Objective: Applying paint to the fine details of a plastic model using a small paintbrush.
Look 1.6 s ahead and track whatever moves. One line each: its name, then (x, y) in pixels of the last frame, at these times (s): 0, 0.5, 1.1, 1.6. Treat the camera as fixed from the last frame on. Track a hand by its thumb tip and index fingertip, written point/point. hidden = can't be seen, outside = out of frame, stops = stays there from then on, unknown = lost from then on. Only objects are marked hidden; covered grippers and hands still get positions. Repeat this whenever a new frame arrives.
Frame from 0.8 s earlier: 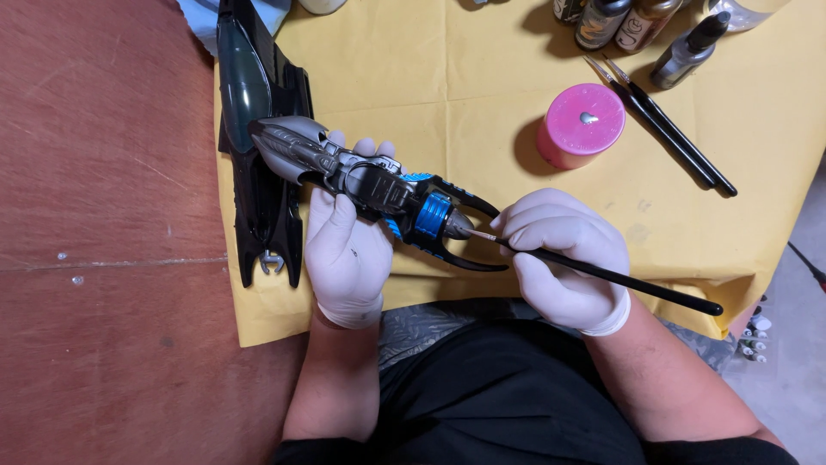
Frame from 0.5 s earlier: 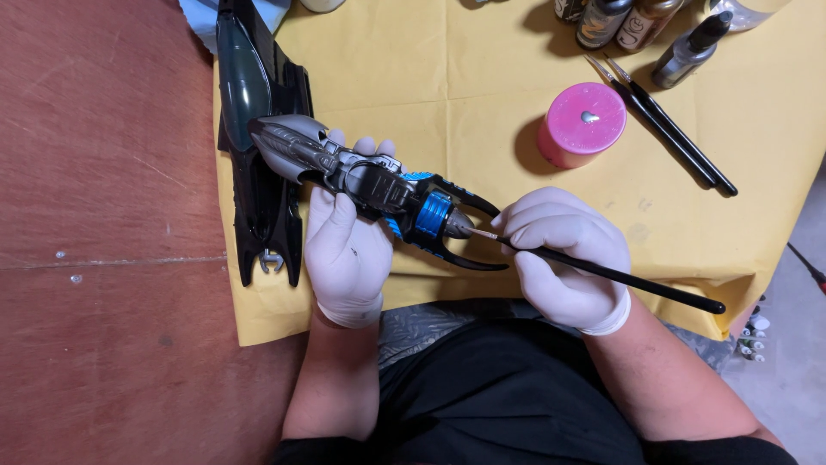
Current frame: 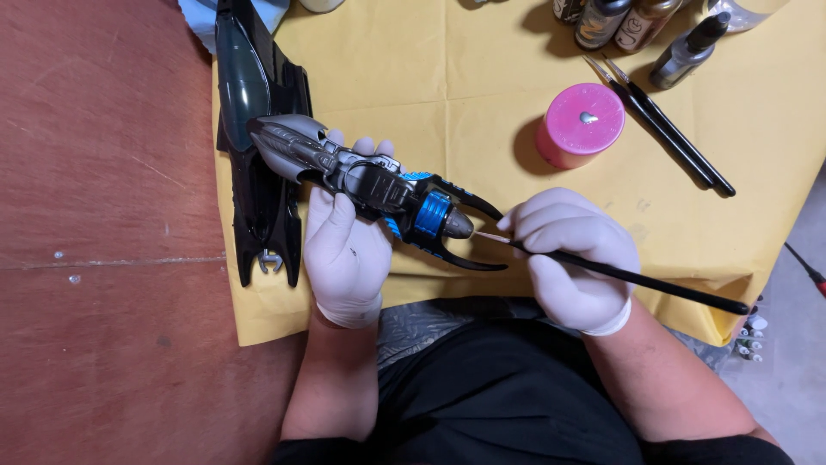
long black paintbrush: (612, 271) (768, 232) (600, 263) (594, 264)
right hand: (533, 253)/(528, 248) (669, 186)/(681, 183) (522, 242)/(529, 233) (516, 241)/(521, 235)

